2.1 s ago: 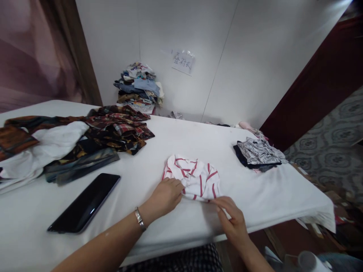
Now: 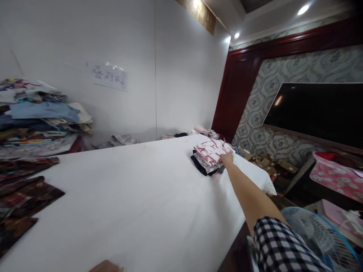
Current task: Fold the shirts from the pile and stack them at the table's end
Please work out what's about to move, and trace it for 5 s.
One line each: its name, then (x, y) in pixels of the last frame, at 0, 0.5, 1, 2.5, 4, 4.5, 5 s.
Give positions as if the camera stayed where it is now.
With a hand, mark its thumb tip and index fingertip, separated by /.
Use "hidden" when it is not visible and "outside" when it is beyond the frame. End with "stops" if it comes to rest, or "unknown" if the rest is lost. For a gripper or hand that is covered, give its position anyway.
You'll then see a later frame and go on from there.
red and brown plaid shirt: (26, 193) (26, 193) (26, 193) (26, 193) (118, 204) (95, 228) (133, 221)

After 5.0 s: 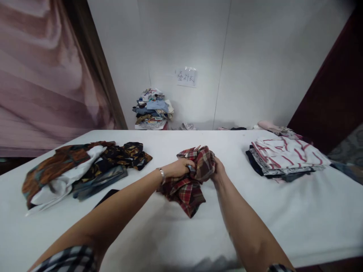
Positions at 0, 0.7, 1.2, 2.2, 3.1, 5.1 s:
red and brown plaid shirt: (190, 178) (169, 172) (166, 168) (179, 184) (177, 175) (181, 174)
left hand: (187, 172)/(198, 174) (156, 141)/(156, 141) (173, 187)/(181, 176) (154, 162)/(152, 161) (171, 156)/(171, 154) (140, 189)/(141, 191)

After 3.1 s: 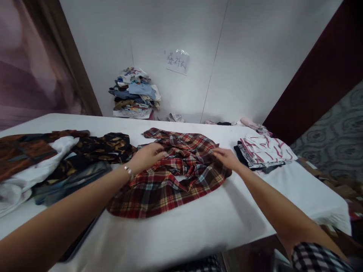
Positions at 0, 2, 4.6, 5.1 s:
red and brown plaid shirt: (172, 172) (176, 170) (179, 163) (182, 164)
left hand: (166, 152)/(165, 149) (131, 189)/(132, 191) (141, 168)/(137, 165) (127, 177)/(124, 161)
right hand: (215, 153)/(211, 150) (207, 155)/(205, 149) (233, 167)/(232, 163) (265, 174)/(262, 178)

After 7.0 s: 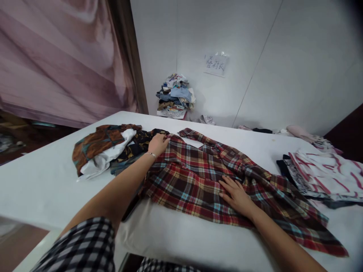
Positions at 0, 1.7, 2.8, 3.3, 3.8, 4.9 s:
red and brown plaid shirt: (218, 180) (222, 186) (215, 188) (200, 177) stops
left hand: (169, 140)/(166, 141) (157, 169)/(154, 168) (155, 177)/(156, 177) unknown
right hand: (221, 193)/(218, 182) (221, 219)/(215, 206) (221, 219)/(215, 206) (239, 214)/(234, 200) (291, 219)/(282, 209) (227, 200)/(221, 198)

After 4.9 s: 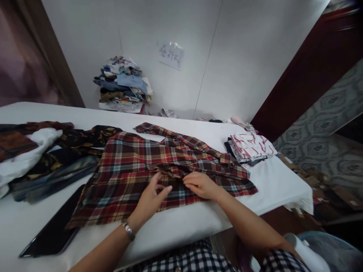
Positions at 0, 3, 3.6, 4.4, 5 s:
red and brown plaid shirt: (162, 172) (155, 167) (169, 176) (180, 178) (180, 178)
left hand: (169, 184)/(164, 173) (146, 198)/(151, 187) (159, 198)/(160, 194) (148, 161)/(143, 156) (148, 162)/(143, 156)
right hand: (188, 183)/(184, 183) (243, 172)/(247, 169) (250, 175)/(253, 171) (197, 144)/(198, 145) (211, 130)/(211, 132)

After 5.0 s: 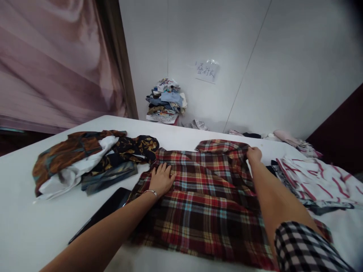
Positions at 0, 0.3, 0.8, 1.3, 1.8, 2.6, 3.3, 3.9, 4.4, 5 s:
red and brown plaid shirt: (204, 198) (199, 201) (199, 197) (198, 193) (200, 196) (200, 197) (197, 194) (201, 194) (197, 205) (207, 205)
left hand: (174, 174)/(171, 167) (175, 163)/(173, 159) (174, 149)/(173, 148) (173, 154)/(166, 152) (171, 152)/(167, 146) (173, 175)/(174, 166) (173, 176)/(172, 166) (174, 175)/(173, 166) (178, 168)/(177, 164) (204, 166)/(206, 166)
right hand: (248, 148)/(248, 150) (249, 155)/(250, 154) (249, 147)/(248, 143) (254, 172)/(256, 175) (263, 172)/(263, 174) (238, 185)/(236, 176) (219, 148)/(219, 146) (243, 126)/(242, 124) (248, 177)/(243, 175) (220, 184)/(216, 160)

